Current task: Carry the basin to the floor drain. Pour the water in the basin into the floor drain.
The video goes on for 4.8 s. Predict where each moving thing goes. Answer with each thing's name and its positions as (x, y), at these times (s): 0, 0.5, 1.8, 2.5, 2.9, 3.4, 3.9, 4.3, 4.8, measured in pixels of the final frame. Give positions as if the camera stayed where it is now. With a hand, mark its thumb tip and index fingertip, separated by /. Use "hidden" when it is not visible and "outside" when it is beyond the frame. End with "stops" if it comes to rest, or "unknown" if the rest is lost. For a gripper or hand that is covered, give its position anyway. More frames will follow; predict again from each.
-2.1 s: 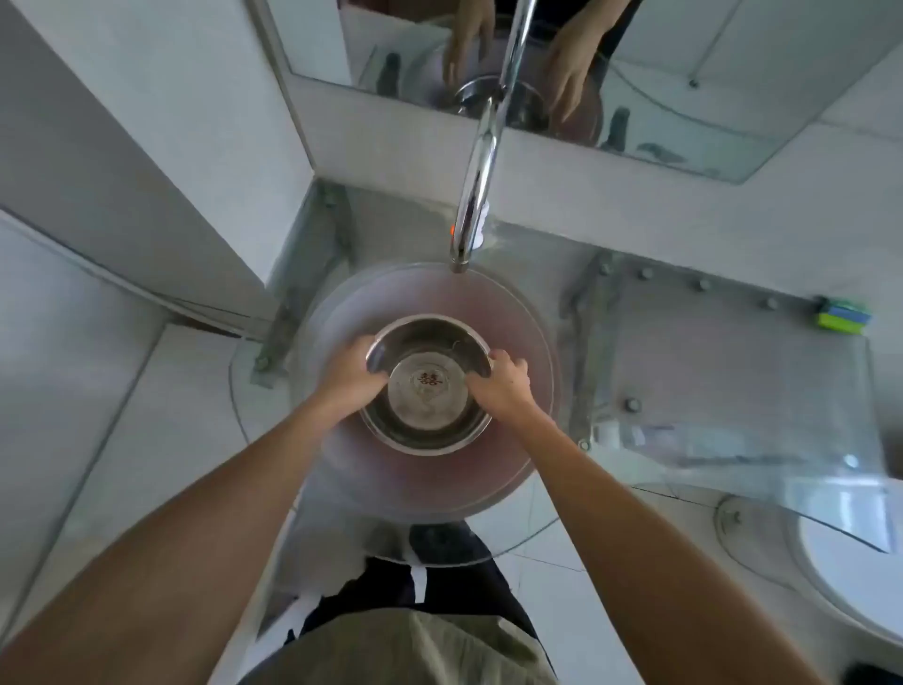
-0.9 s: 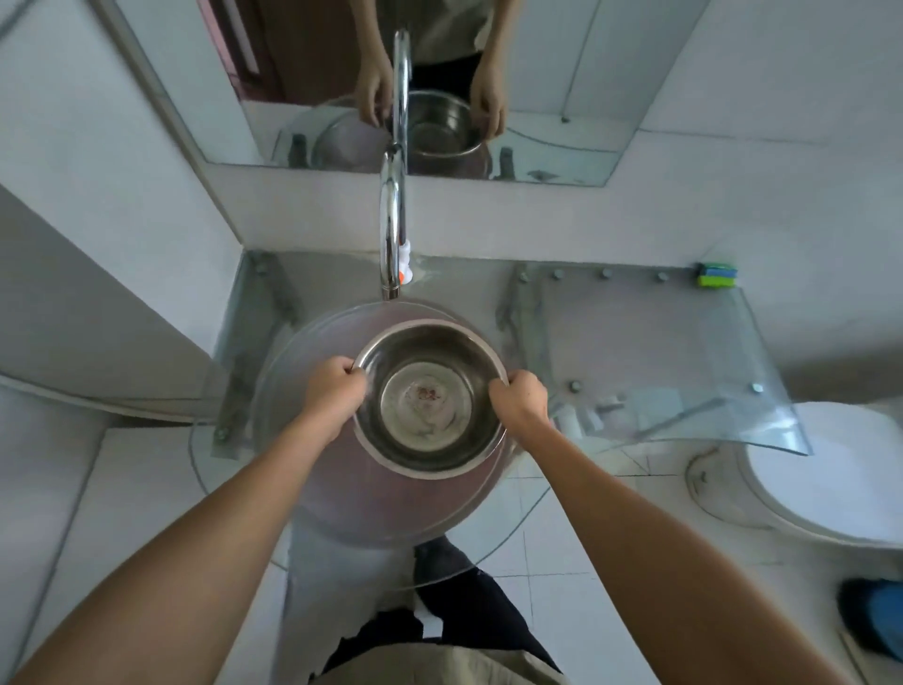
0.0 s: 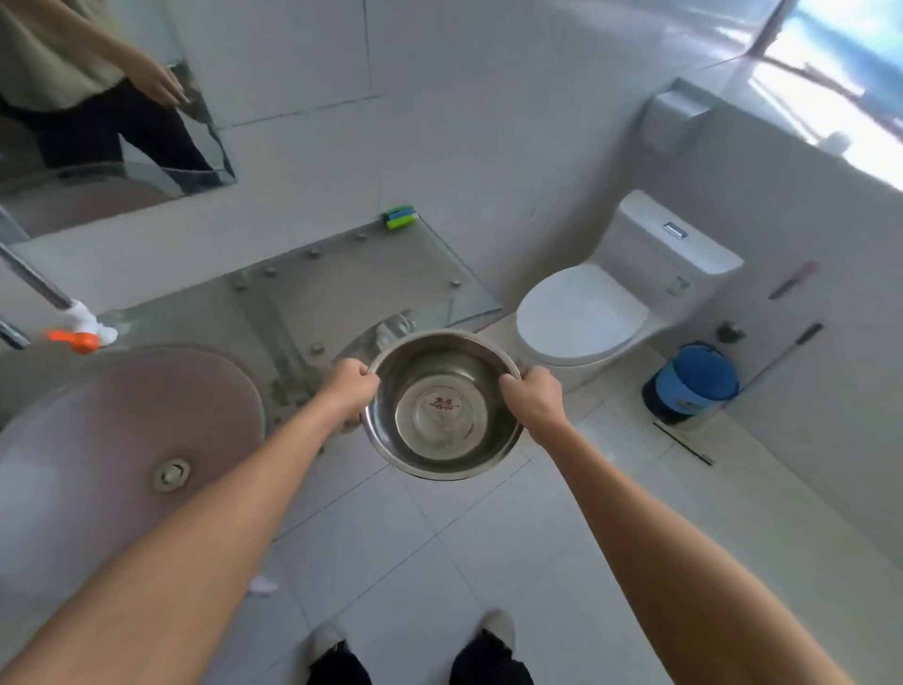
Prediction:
stainless steel basin: (443, 405) (569, 384) (529, 366) (478, 411) (457, 409) stops
left hand: (365, 384)/(370, 390) (501, 361)/(505, 371) (497, 374)/(502, 374) (454, 422)/(456, 423) (435, 418)/(436, 420) (428, 427)/(430, 425) stops
right hand: (511, 384)/(510, 399) (630, 368)/(635, 378) (547, 342)/(550, 348) (486, 388)/(490, 390) (469, 389)/(469, 390) stops

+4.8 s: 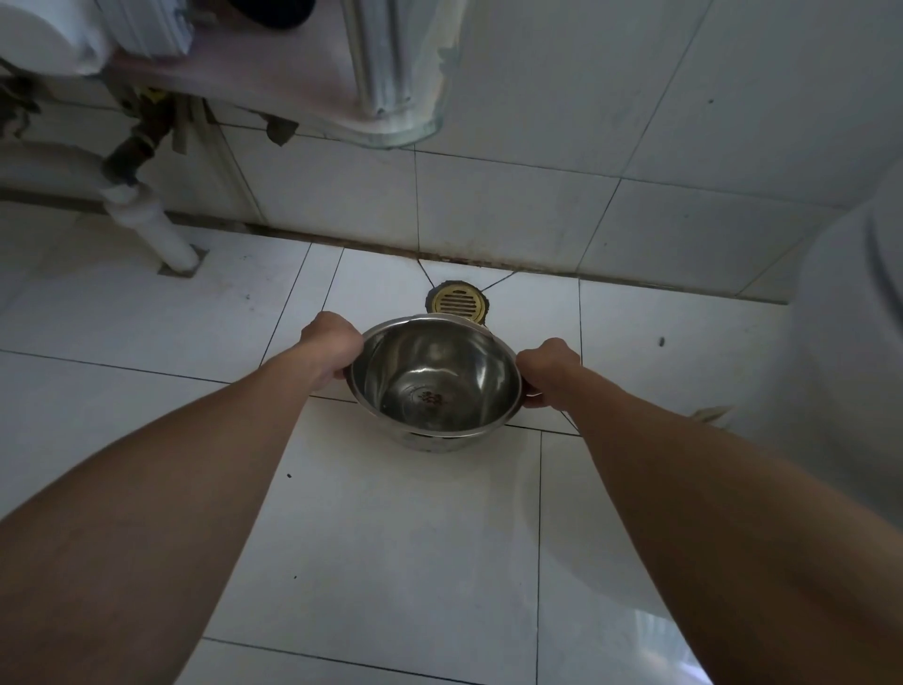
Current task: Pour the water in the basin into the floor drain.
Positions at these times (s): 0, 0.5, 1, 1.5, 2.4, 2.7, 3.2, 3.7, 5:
stainless steel basin: (435, 381) (435, 383) (433, 381) (434, 382) (438, 375) (440, 373) (440, 370) (441, 369) (406, 302)
left hand: (350, 350)/(359, 354) (351, 347)/(359, 350) (347, 343)/(356, 347) (348, 343)/(354, 345) (346, 339)/(353, 339) (347, 336)/(354, 336) (355, 330)/(356, 330) (355, 333)/(353, 328) (366, 280)/(354, 255)
right hand: (515, 364)/(518, 372) (513, 365)/(518, 373) (515, 363)/(518, 371) (516, 364)/(517, 370) (527, 358)/(526, 361) (527, 355)/(526, 358) (526, 353)/(525, 357) (526, 348)/(525, 351) (505, 334)/(500, 345)

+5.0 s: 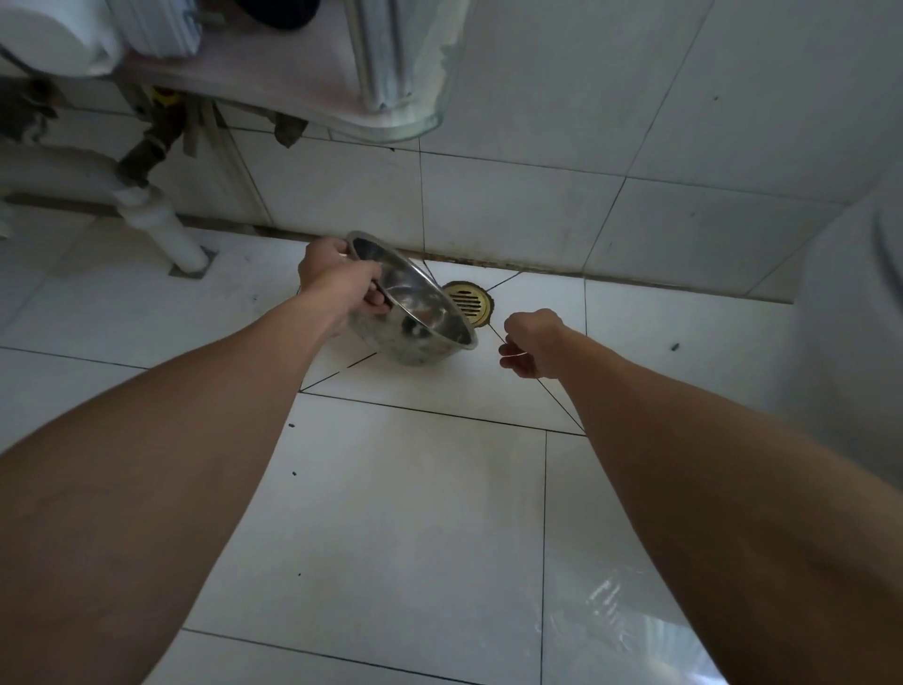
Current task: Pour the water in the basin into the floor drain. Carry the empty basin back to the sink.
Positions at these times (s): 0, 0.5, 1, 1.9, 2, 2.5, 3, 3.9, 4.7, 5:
stainless steel basin: (411, 301) (401, 270) (404, 242) (426, 232) (424, 237) (428, 284) (457, 301) hidden hidden hidden
left hand: (371, 278)/(359, 254) (378, 272)/(368, 254) (378, 255)/(372, 237) (384, 243)/(392, 216) (380, 242)/(377, 215) (365, 300)/(354, 261) (381, 297)/(375, 279) unknown
right hand: (509, 332)/(505, 343) (503, 330)/(495, 339) (499, 331)/(493, 343) (497, 326)/(496, 340) (494, 325)/(495, 340) (503, 322)/(509, 328) (556, 307)/(544, 299) unknown

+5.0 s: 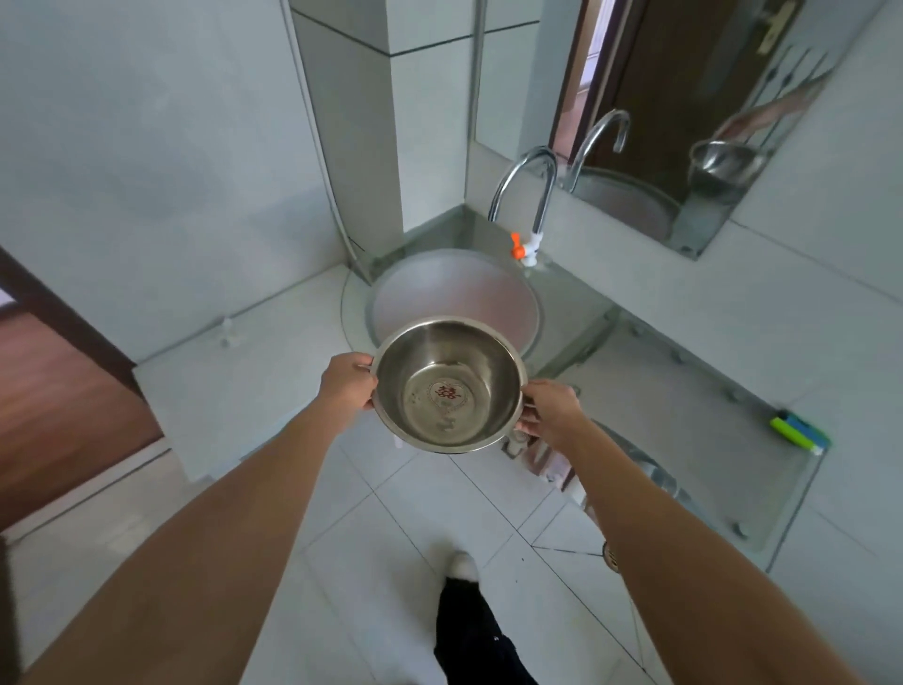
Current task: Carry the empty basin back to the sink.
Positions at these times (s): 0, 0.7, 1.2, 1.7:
stainless steel basin: (449, 386) (451, 299) (454, 302) (451, 316)
left hand: (367, 386)/(384, 370) (398, 290)/(408, 279) (412, 288)/(420, 281) (414, 299)/(422, 293)
right hand: (521, 398)/(514, 391) (505, 315)/(499, 305) (492, 318)/(496, 317) (484, 337)/(494, 337)

